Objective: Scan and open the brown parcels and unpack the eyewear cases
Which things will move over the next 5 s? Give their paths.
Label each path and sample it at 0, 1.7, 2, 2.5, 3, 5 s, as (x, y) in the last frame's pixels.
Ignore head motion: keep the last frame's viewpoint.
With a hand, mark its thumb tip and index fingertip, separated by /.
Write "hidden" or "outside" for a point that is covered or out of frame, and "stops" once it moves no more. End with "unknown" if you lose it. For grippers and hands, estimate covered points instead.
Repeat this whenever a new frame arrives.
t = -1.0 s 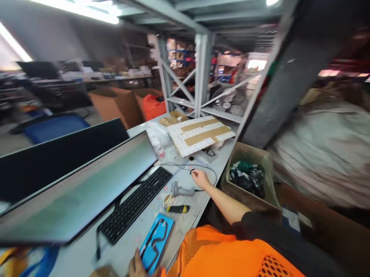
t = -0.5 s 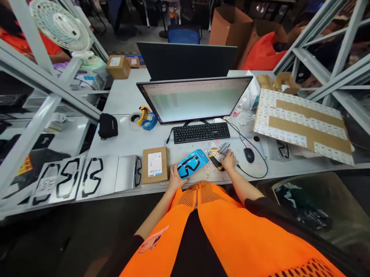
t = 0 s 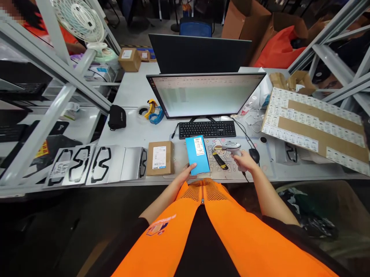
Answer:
blue eyewear box: (197, 155) (91, 155) (80, 162) (22, 176) (32, 159) (41, 161)
gray barcode scanner: (232, 148) (230, 153) (223, 153) stops
brown cardboard parcel with label: (160, 158) (160, 158) (160, 158) (160, 158) (160, 158) (200, 162)
left hand: (196, 163)/(194, 162) (100, 161)/(63, 169) (90, 168)/(52, 175) (43, 186)/outside (55, 170)/outside (196, 183)/(186, 159)
right hand: (231, 156)/(233, 158) (228, 141)/(232, 136) (217, 142)/(218, 136) (216, 153)/(215, 150) (222, 160)/(222, 158) (226, 161)/(224, 158)

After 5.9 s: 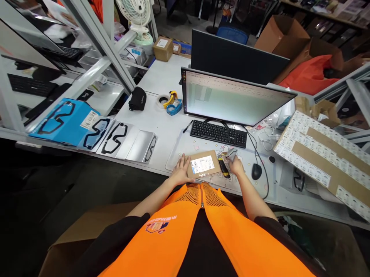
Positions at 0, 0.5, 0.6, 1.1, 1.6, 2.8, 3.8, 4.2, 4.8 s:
gray barcode scanner: (231, 155) (237, 162) stops
brown cardboard parcel with label: (203, 164) (202, 165) (202, 165) (200, 163) (196, 157) (197, 157) (194, 154) (201, 168) (201, 170)
yellow and black utility knife: (223, 167) (223, 167) (223, 167) (223, 167) (223, 166) (221, 171) (220, 175) (223, 177) (227, 184)
left hand: (195, 182)/(189, 156) (194, 181)/(187, 157) (193, 181)/(188, 157) (192, 177)/(188, 162) (187, 151)/(187, 146) (188, 144)/(186, 146) (185, 160)/(184, 162) (199, 156)/(197, 149) (200, 156)/(193, 161)
right hand: (230, 161)/(234, 157) (232, 149)/(235, 144) (230, 147)/(232, 143) (221, 157)/(221, 153) (222, 159)/(219, 157) (214, 158)/(213, 162) (217, 163)/(217, 168) (218, 163)/(218, 168) (220, 178)/(216, 177)

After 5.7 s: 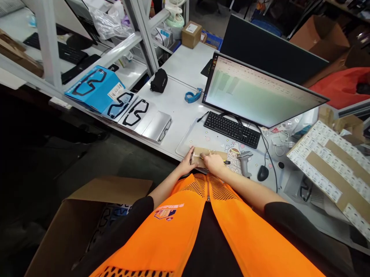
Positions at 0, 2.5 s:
brown cardboard parcel with label: (205, 157) (209, 145)
yellow and black utility knife: (220, 162) (235, 152)
left hand: (198, 164)/(194, 146) (191, 142)/(190, 142)
right hand: (205, 159)/(202, 156) (225, 148)/(224, 150)

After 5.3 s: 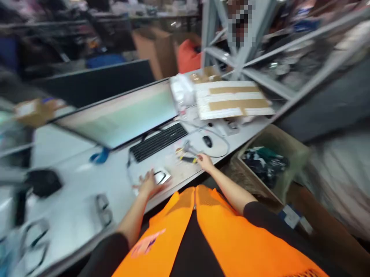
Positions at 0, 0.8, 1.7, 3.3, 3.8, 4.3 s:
gray barcode scanner: (191, 149) (183, 148) (176, 170) (186, 148) (190, 147) (190, 147)
white eyewear box: (160, 177) hidden (138, 182) outside stops
right hand: (198, 154)/(198, 151) (185, 154)/(187, 151) (179, 176)/(176, 171) (185, 148)/(185, 140) (173, 147)/(173, 141) (166, 164)/(165, 162)

